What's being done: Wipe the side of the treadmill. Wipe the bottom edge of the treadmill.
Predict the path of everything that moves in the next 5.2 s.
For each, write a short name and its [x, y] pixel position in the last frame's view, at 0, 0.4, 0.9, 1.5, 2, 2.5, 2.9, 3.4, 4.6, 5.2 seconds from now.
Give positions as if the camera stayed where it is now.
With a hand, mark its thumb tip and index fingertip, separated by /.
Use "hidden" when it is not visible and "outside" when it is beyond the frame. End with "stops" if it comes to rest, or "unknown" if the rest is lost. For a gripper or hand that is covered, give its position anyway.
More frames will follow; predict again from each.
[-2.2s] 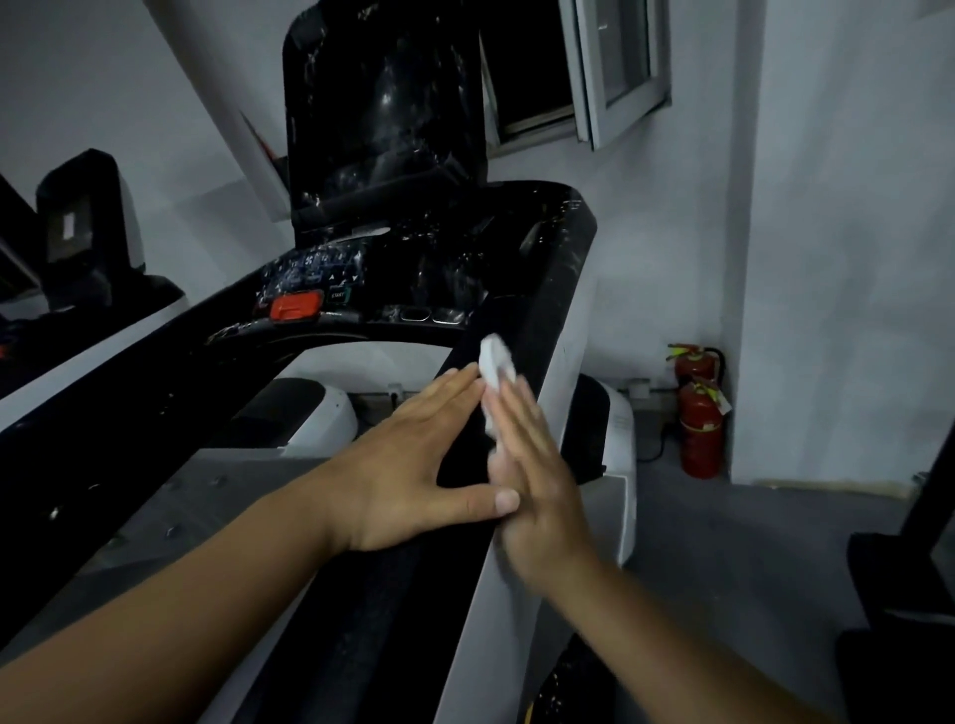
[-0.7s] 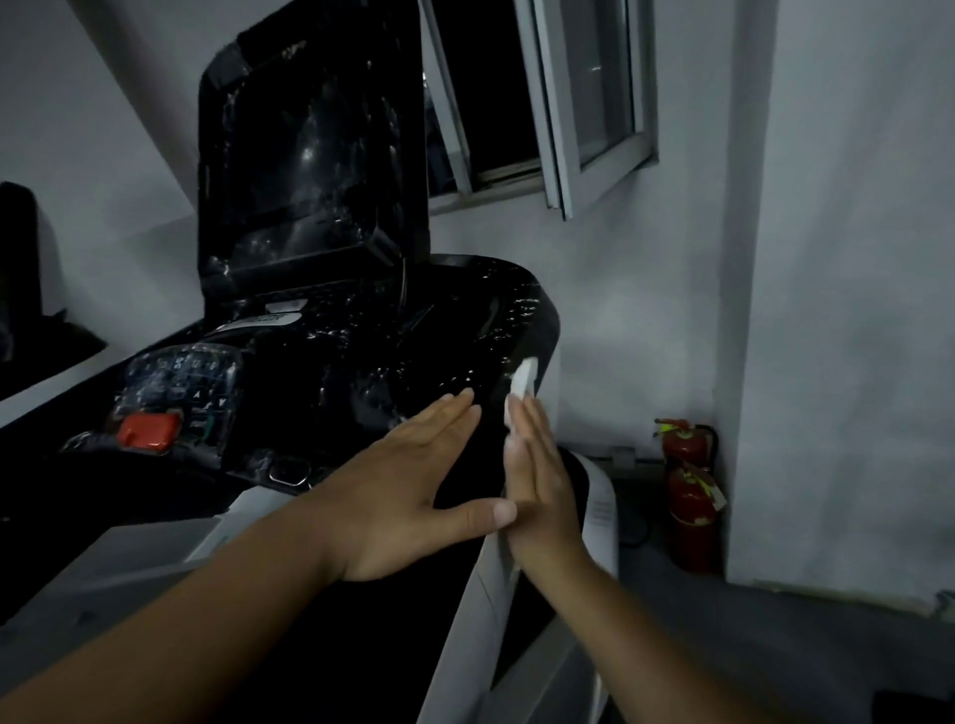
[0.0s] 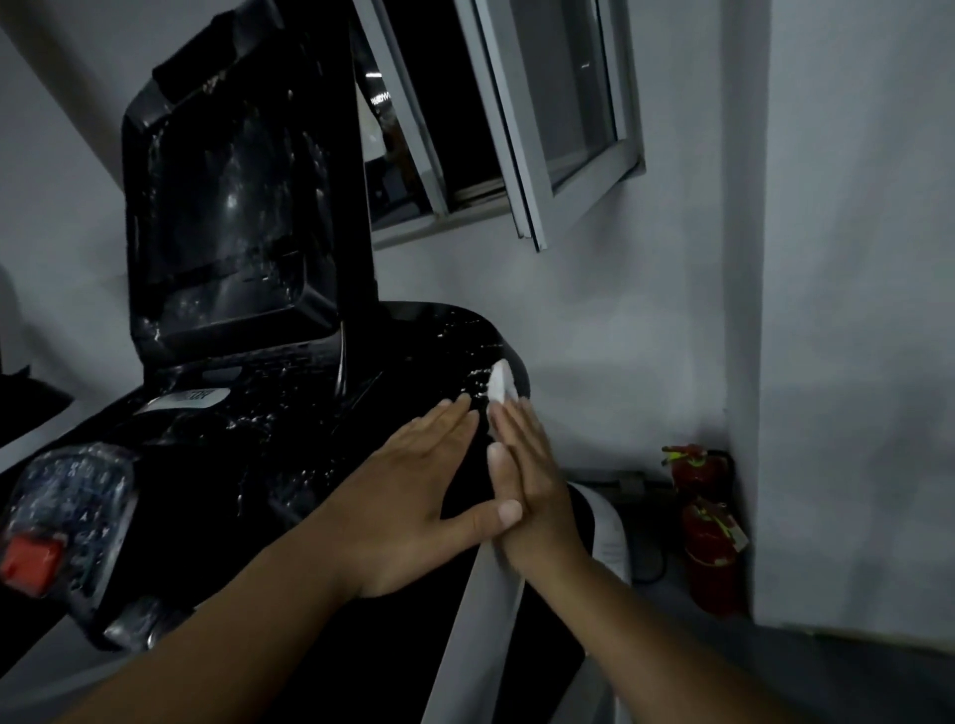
white cleaning wipe: [501, 385] [516, 358] [518, 382] outside outside hidden hidden hidden hidden hidden
left hand: [515, 508]/[482, 396] [538, 442]/[501, 352] [508, 480]/[470, 376] outside/[311, 597] outside unknown
right hand: [499, 437]/[501, 394] [505, 414]/[506, 376] [506, 435]/[503, 394] outside outside unknown

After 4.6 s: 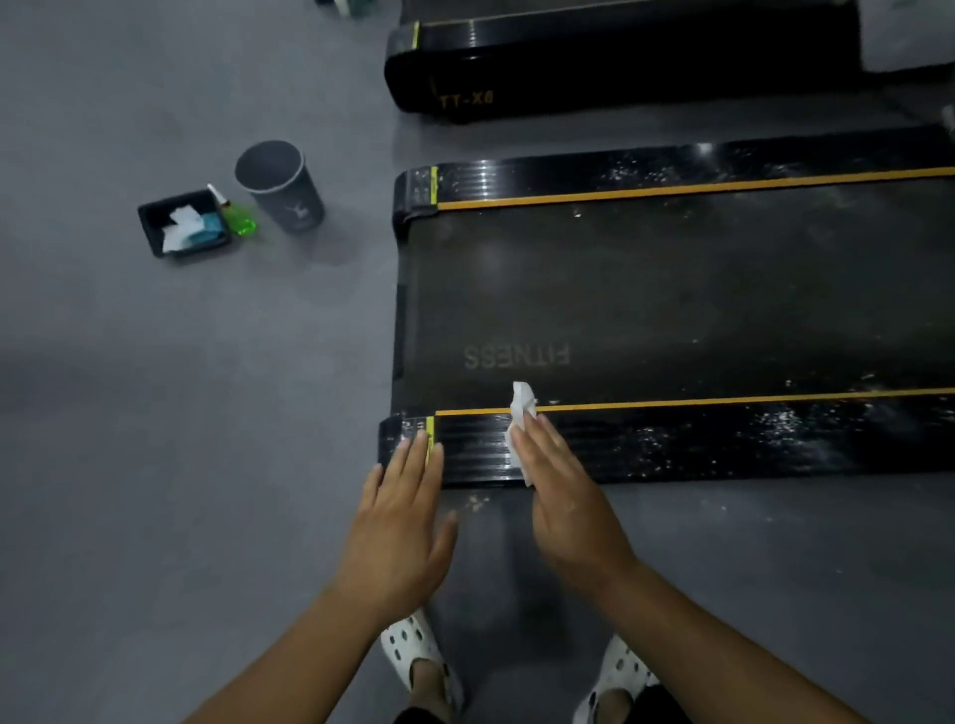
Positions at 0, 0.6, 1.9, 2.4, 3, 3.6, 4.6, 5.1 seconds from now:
white cleaning wipe: [521, 413] [409, 416] [394, 459] [391, 447] [419, 431] [429, 444] [428, 448] [472, 441]
left hand: [454, 508]/[437, 442] [379, 492]/[369, 452] [410, 468]/[403, 442] [390, 449]/[381, 430] [440, 453]/[443, 427] [407, 452]/[395, 426] [407, 454]/[404, 424] [435, 449]/[436, 423]
right hand: [541, 473]/[515, 422] [426, 456]/[405, 425] [433, 443]/[434, 421] [433, 444]/[433, 422] [440, 439]/[437, 420] [426, 465]/[426, 437] [423, 478]/[422, 452] [473, 460]/[471, 437]

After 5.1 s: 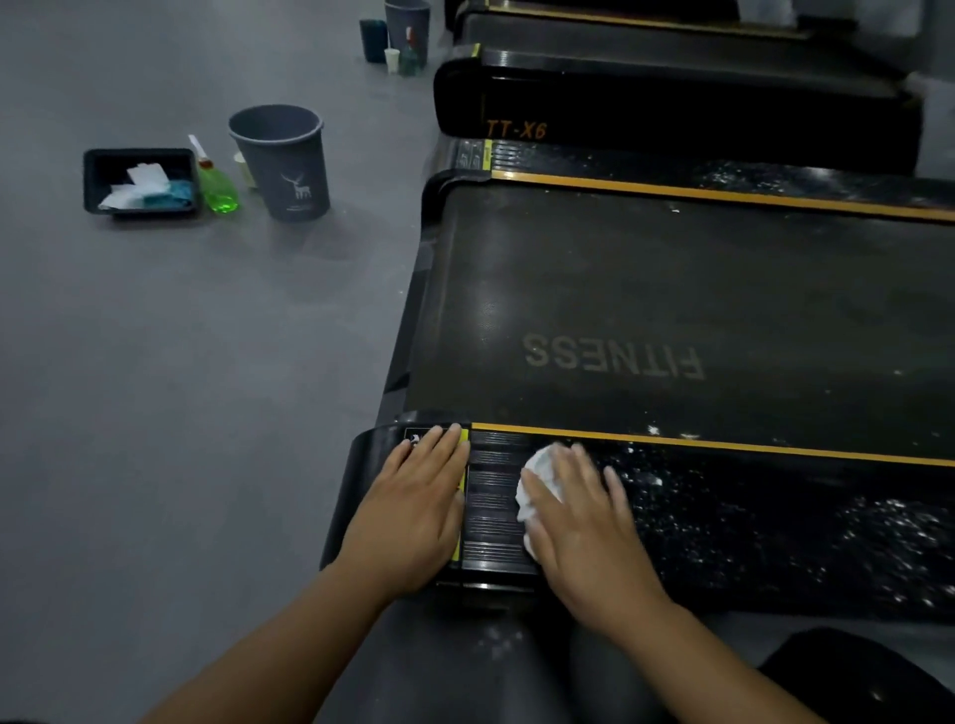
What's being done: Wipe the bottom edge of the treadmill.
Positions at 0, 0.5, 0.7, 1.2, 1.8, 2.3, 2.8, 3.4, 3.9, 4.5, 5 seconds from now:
white cleaning wipe: [537, 484] [545, 477] [508, 464] [549, 486] [579, 450] [579, 489] [606, 456] [579, 486] [578, 500] [543, 516] [573, 540]
left hand: [461, 491]/[464, 442] [463, 488]/[468, 440] [465, 492]/[468, 446] [484, 498]/[483, 452] [507, 500]/[507, 455] [514, 495]/[511, 448] [521, 491]/[515, 445] stops
right hand: [538, 524]/[533, 478] [518, 537]/[531, 472] [474, 530]/[490, 461] [519, 559]/[529, 491] [522, 517]/[535, 453] [544, 575]/[542, 512] [609, 512]/[596, 494] [627, 524]/[604, 478] [596, 525]/[597, 476] [570, 549]/[557, 500] [593, 565]/[578, 519]

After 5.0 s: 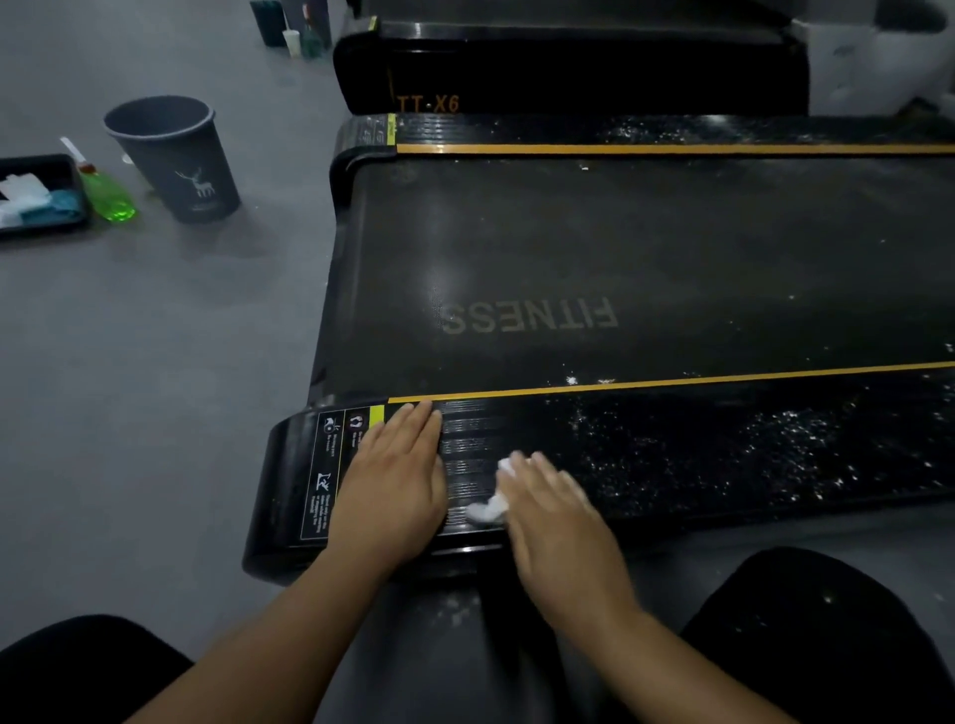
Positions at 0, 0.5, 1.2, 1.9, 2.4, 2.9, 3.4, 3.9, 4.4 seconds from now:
white cleaning wipe: [495, 496] [539, 447] [535, 428] [545, 484] [516, 460] [551, 475] [563, 400] [532, 429] [542, 412]
left hand: [437, 454]/[433, 417] [475, 462]/[469, 424] [482, 457]/[475, 411] [483, 458]/[475, 413] [484, 458]/[476, 412] [490, 456]/[480, 409] [497, 453]/[487, 404] [496, 455]/[483, 413] [497, 455]/[488, 405]
right hand: [515, 515]/[501, 475] [520, 466]/[540, 420] [527, 452]/[541, 404] [539, 500]/[554, 460] [532, 503]/[515, 459] [564, 502]/[555, 474] [551, 419]/[566, 393] [528, 452]/[532, 415] [544, 425]/[548, 394]

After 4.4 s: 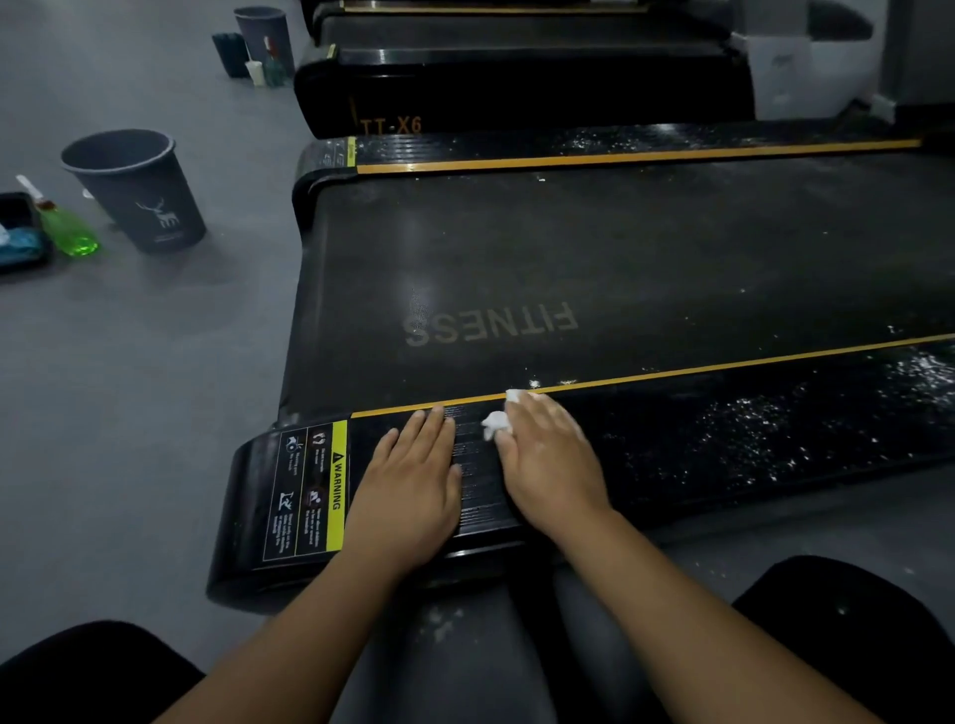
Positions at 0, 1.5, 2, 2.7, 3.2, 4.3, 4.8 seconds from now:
white cleaning wipe: [503, 417] [541, 478] [574, 445] [600, 473] [638, 446] [649, 397] [622, 404]
left hand: [457, 461]/[450, 413] [498, 497]/[504, 454] [517, 471]/[506, 430] [538, 451]/[505, 402] [592, 471]/[548, 415] [607, 448]/[575, 399] [616, 444]/[579, 395]
right hand: [503, 428]/[510, 399] [513, 506]/[521, 464] [576, 485]/[578, 435] [610, 522]/[593, 472] [637, 467]/[639, 430] [641, 416]/[646, 380] [625, 425]/[619, 397]

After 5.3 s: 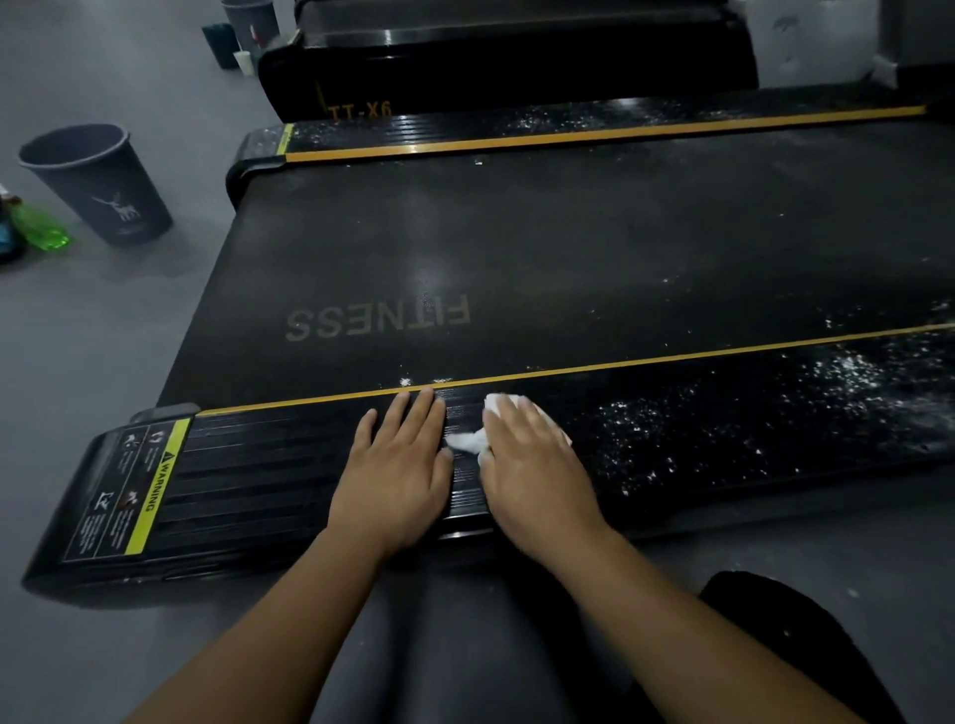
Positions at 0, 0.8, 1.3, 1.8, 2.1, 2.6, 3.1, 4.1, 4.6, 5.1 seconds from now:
white cleaning wipe: [485, 425] [501, 444] [545, 447] [559, 450] [596, 430] [557, 431] [565, 445] [611, 400] [609, 463] [674, 412]
left hand: [446, 445]/[440, 391] [460, 440]/[449, 389] [464, 442]/[464, 389] [514, 463]/[509, 405] [515, 463]/[510, 403] [518, 461]/[511, 401] [524, 456]/[515, 395] [535, 446]/[523, 390] [548, 455]/[535, 396] [588, 458]/[585, 400]
right hand: [495, 451]/[496, 415] [485, 466]/[508, 416] [527, 467]/[553, 418] [556, 465]/[556, 437] [629, 453]/[602, 424] [565, 455]/[551, 424] [574, 472]/[561, 437] [575, 433]/[583, 404] [585, 513]/[584, 465] [659, 437]/[651, 411]

